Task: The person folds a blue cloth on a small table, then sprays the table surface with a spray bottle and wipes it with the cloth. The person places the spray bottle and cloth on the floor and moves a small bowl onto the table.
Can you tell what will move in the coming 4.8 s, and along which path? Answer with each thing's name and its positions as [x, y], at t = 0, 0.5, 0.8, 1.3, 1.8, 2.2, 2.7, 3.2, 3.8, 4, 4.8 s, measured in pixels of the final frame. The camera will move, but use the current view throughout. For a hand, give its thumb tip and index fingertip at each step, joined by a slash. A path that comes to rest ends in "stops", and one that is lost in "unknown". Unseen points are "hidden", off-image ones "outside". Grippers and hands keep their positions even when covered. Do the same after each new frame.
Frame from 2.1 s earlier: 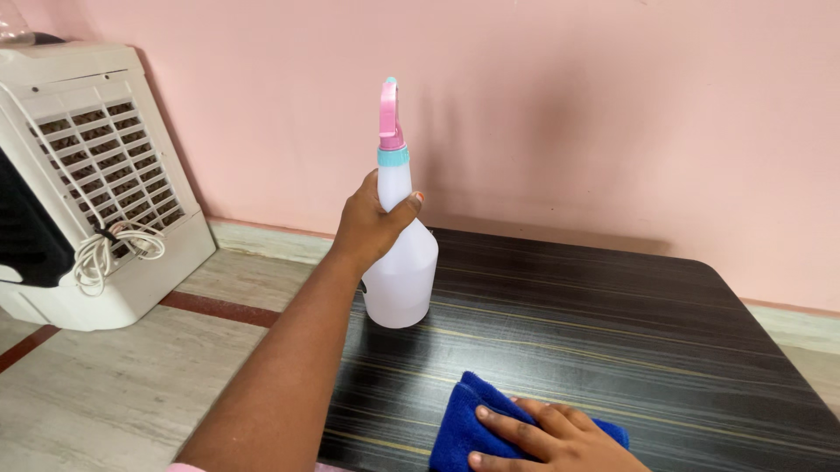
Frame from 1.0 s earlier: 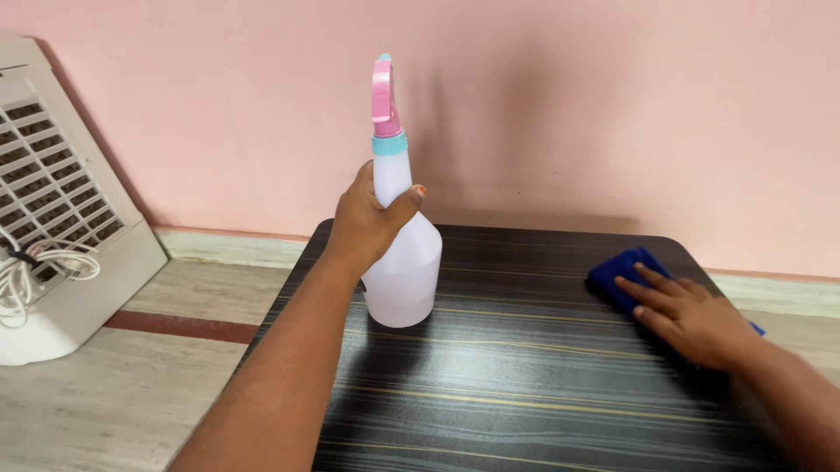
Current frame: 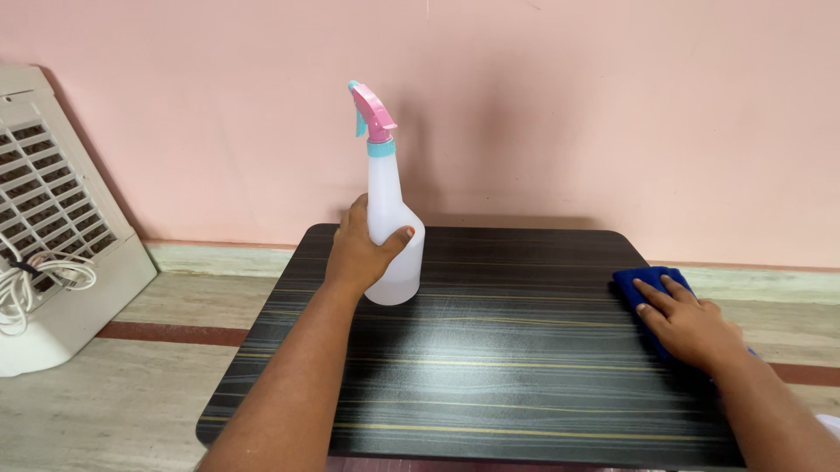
white spray bottle with pink trigger: [390, 220] [393, 216] [393, 220] [393, 224] [392, 221] [392, 222] [306, 175] [318, 207] [464, 223] [497, 215] [532, 211]
folded blue cloth: [667, 308] [707, 348] [646, 352] [469, 360] [666, 363] [685, 360] [392, 331] [378, 349] [655, 314] [671, 318] [800, 337]
left hand: [411, 231]/[371, 196] [415, 237]/[365, 194] [416, 240]/[368, 198] [419, 254]/[367, 200] [419, 264]/[355, 207] [416, 264]/[356, 210] [338, 225]/[262, 170] [347, 250]/[275, 199] [482, 269]/[424, 212] [514, 256]/[448, 213] [528, 281]/[489, 229]
right hand: [639, 308]/[639, 280] [659, 339]/[665, 306] [597, 337]/[603, 307] [433, 380]/[431, 335] [624, 365]/[629, 329] [634, 346]/[645, 317] [351, 345]/[355, 310] [349, 371]/[343, 331] [627, 313]/[628, 286] [652, 297]/[654, 276] [807, 333]/[794, 345]

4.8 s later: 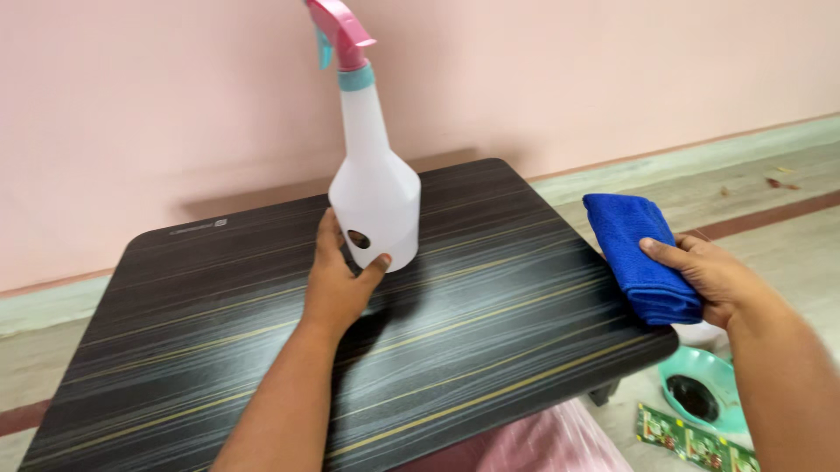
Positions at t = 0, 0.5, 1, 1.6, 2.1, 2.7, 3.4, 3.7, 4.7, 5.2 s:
white spray bottle with pink trigger: [371, 174] [387, 186] [361, 208] [343, 230] [346, 229] [363, 210] [385, 187] [379, 186] [597, 190] outside
folded blue cloth: [640, 258] outside outside outside outside outside stops
left hand: [386, 257]/[328, 205] [406, 270]/[356, 227] [364, 277]/[338, 264] [336, 278]/[319, 272] [336, 278]/[321, 276] [356, 274]/[334, 262] [397, 269]/[362, 218] [387, 264]/[356, 217] [533, 296]/[514, 227] [610, 296]/[557, 245]
right hand: [646, 241]/[638, 252] outside outside outside outside outside [618, 229]/[653, 186] [513, 194]/[540, 152] [582, 167]/[597, 139] outside

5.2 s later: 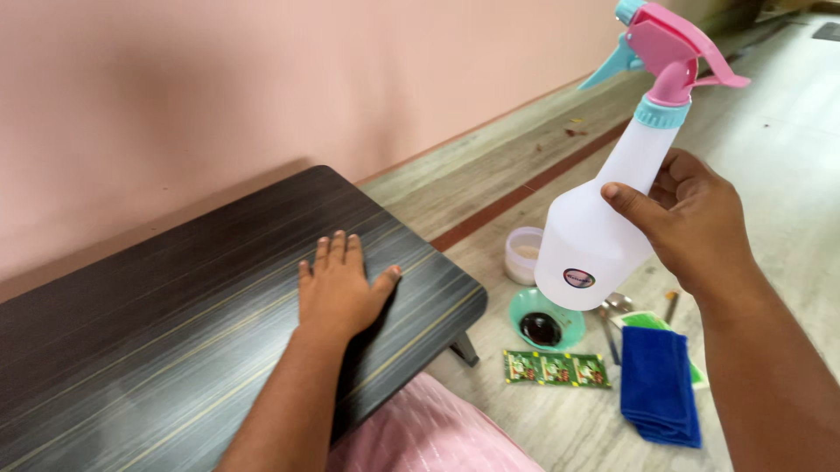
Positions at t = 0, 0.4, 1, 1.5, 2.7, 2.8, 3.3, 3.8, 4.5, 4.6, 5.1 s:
white spray bottle with pink trigger: [614, 203] [782, 300] [833, 380] [805, 378] [791, 384] [791, 384] [791, 384] [791, 384] [791, 384] [791, 384] hidden
small green bowl: [546, 320] [546, 320] [546, 320] [546, 320] [546, 320] [546, 320] [538, 325] [536, 324] [545, 306] [549, 297] [526, 218]
left hand: [396, 268]/[348, 233] [395, 271]/[349, 238] [399, 275]/[353, 243] [398, 274]/[351, 242] [396, 279]/[350, 246] [395, 278]/[349, 246] [399, 273]/[353, 243] [401, 272]/[355, 242] [377, 289]/[328, 253] [359, 297]/[311, 259] [248, 335]/[202, 299]
right hand: [613, 191]/[630, 163] [782, 287]/[816, 266] [829, 372]/outside [806, 372]/outside [688, 301]/[700, 274] [646, 297]/[654, 277] [567, 330]/[577, 330] [564, 326]/[568, 330] [579, 304]/[580, 308] [584, 295]/[585, 301] [562, 206]/[564, 214]

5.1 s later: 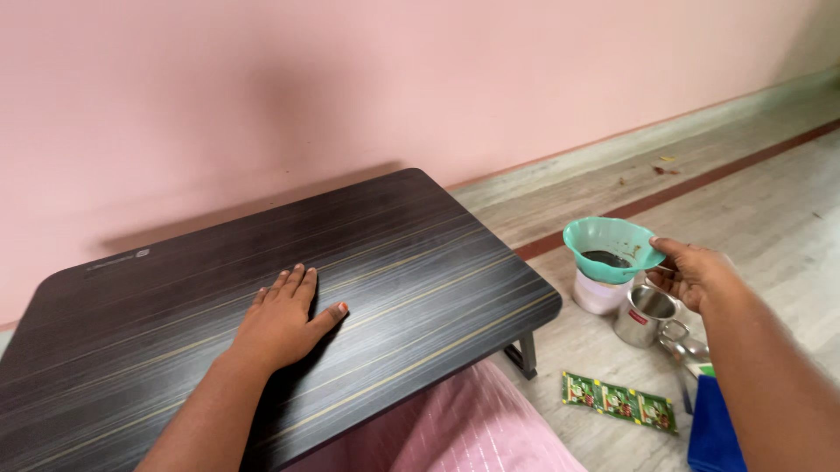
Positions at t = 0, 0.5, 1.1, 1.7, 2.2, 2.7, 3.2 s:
small green bowl: [612, 249] [452, 200] [223, 236] [68, 255] [19, 273] [10, 273] [10, 273]
left hand: [343, 306]/[308, 269] [186, 331]/[149, 295] [101, 336]/[46, 316] [92, 335]/[34, 313] [89, 336]/[30, 312] stops
right hand: [654, 242]/[654, 251] [491, 183]/[494, 192] [262, 212]/[273, 220] [121, 230]/[132, 239] [75, 247]/[89, 258] [93, 241]/[105, 257] [119, 303]/[153, 256]

